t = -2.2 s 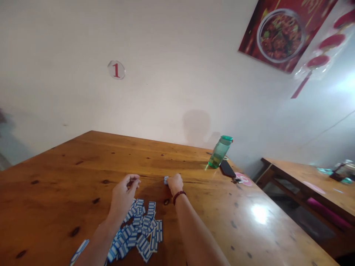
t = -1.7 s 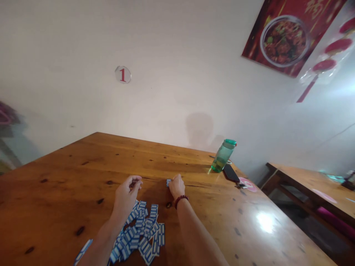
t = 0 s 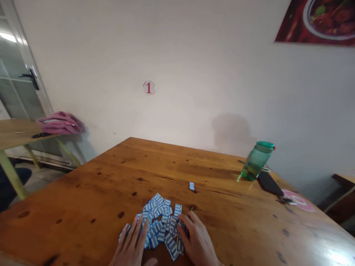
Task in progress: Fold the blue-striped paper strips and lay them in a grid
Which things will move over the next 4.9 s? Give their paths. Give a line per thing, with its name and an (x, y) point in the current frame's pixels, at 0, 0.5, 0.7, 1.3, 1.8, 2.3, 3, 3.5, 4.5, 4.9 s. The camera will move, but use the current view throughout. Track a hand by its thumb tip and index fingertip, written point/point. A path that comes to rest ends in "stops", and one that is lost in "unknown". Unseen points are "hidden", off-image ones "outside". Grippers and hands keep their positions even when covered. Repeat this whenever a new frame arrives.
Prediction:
pile of blue-striped paper strips: (160, 224) (162, 224) (160, 226) (170, 223) stops
bunch of blue-striped paper strips: hidden hidden hidden (158, 200) (174, 195) (174, 190) (171, 190) (171, 189) (177, 198) (178, 196)
blue-striped paper strip: hidden hidden hidden hidden hidden (184, 194) (180, 201) (184, 198) (188, 197) (188, 196)
left hand: (148, 257)/(150, 225) (151, 220)/(154, 212) (149, 205)/(153, 204) (152, 206)/(153, 206) (177, 194)/(171, 198) (179, 189)/(180, 195) (175, 190)/(173, 189) (174, 187)/(174, 188) (177, 199)/(178, 197) (175, 194)/(179, 196)
right hand: (181, 227)/(175, 221) (179, 229)/(174, 230) (180, 227)/(176, 231) (181, 225)/(176, 228) (182, 216)/(179, 216) (185, 191)/(184, 197) (182, 196)/(181, 205) (185, 191)/(186, 198) (188, 194)/(189, 196) (188, 193)/(188, 193)

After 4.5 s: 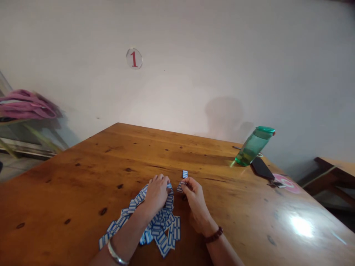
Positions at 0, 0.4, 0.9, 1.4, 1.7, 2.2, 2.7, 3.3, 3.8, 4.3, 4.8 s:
bunch of blue-striped paper strips: (169, 188) (169, 186) (166, 178) (168, 180) (171, 181) (178, 185) (171, 179) (177, 186) (176, 186) stops
left hand: (169, 188)/(170, 186) (167, 184)/(171, 186) (169, 179)/(168, 174) (170, 179)/(167, 178) (173, 182)/(171, 180) (180, 186)/(179, 184) (171, 179)/(170, 178) (175, 187)/(170, 191) (176, 187)/(172, 189) (175, 187)/(173, 190) (174, 186)/(172, 187)
right hand: (181, 184)/(181, 186) (181, 184)/(180, 183) (181, 183)/(183, 183) (184, 184)/(182, 181) (178, 187)/(175, 189) (181, 183)/(181, 186) (183, 182)/(184, 189) (178, 185)/(180, 190) (176, 184)/(177, 189) stops

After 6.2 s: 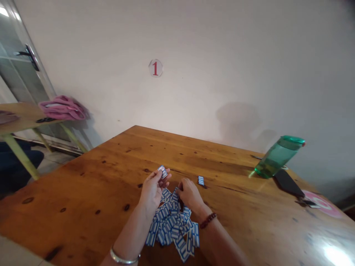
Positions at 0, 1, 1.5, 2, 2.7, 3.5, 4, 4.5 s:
bunch of blue-striped paper strips: (163, 173) (189, 190) (189, 189) (181, 182) (158, 168) (156, 167) (163, 170) (168, 173)
left hand: (163, 173)/(163, 171) (193, 188)/(192, 191) (193, 189)/(195, 189) (183, 182)/(183, 180) (158, 169)/(156, 167) (156, 168)/(153, 167) (165, 170)/(161, 170) (170, 172)/(167, 172)
right hand: (180, 190)/(179, 190) (194, 187)/(195, 191) (194, 188)/(195, 192) (193, 187)/(191, 187) (172, 204)/(168, 196) (172, 199)/(169, 198) (165, 202)/(163, 196) (181, 194)/(183, 196)

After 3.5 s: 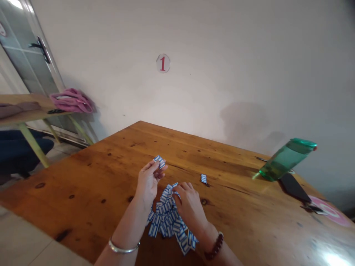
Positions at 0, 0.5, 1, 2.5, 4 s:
bunch of blue-striped paper strips: (160, 162) (167, 165) (172, 168) (176, 172) (183, 180)
blue-striped paper strip: hidden hidden (183, 191) (185, 188) (191, 186)
left hand: (160, 163)/(157, 162) (169, 165)/(165, 165) (174, 167)/(170, 167) (178, 174)/(175, 171) (184, 178)/(185, 177)
right hand: (175, 194)/(171, 193) (167, 196)/(165, 191) (183, 190)/(185, 192) (188, 187)/(186, 188) (194, 183)/(194, 184)

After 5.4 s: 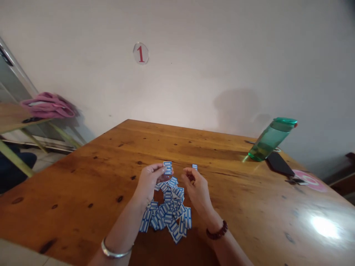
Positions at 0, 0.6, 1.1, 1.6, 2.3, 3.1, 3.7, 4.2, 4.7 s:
bunch of blue-striped paper strips: (168, 168) (158, 162) (162, 163) (169, 170) (171, 172) (176, 176) (178, 177) (175, 175) (153, 158)
blue-striped paper strip: hidden hidden (174, 186) (180, 179) (181, 175) hidden hidden hidden hidden
left hand: (171, 168)/(170, 167) (159, 162)/(158, 161) (164, 164)/(163, 163) (170, 169)/(168, 168) (173, 172)/(172, 170) (179, 176)/(180, 175) (182, 179)/(183, 178) (178, 175)/(179, 174) (154, 159)/(151, 157)
right hand: (183, 175)/(182, 172) (170, 200)/(168, 195) (175, 181)/(178, 184) (178, 179)/(183, 180) (180, 176)/(183, 184) (181, 175)/(184, 181) (181, 176)/(184, 181) (181, 175)/(182, 179) (172, 192)/(160, 191)

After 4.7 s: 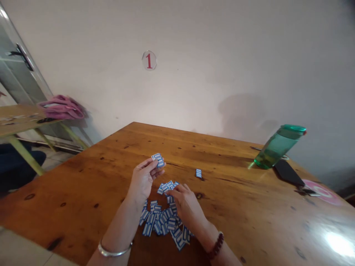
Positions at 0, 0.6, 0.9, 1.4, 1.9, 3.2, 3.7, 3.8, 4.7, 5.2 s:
bunch of blue-striped paper strips: (158, 160) (140, 181) (114, 211) (116, 214) (121, 214) (180, 181) (185, 186) stops
left hand: (160, 162)/(156, 160) (142, 183)/(137, 180) (117, 216)/(112, 209) (115, 217)/(113, 212) (119, 218)/(120, 213) (183, 180)/(183, 180) (187, 184)/(187, 187) (188, 186)/(187, 188) (185, 185)/(187, 187) (185, 183)/(186, 190)
right hand: (176, 196)/(164, 194) (171, 204)/(160, 205) (163, 207)/(152, 205) (169, 209)/(157, 206) (161, 194)/(158, 194) (192, 181)/(189, 184) (189, 183)/(191, 187) stops

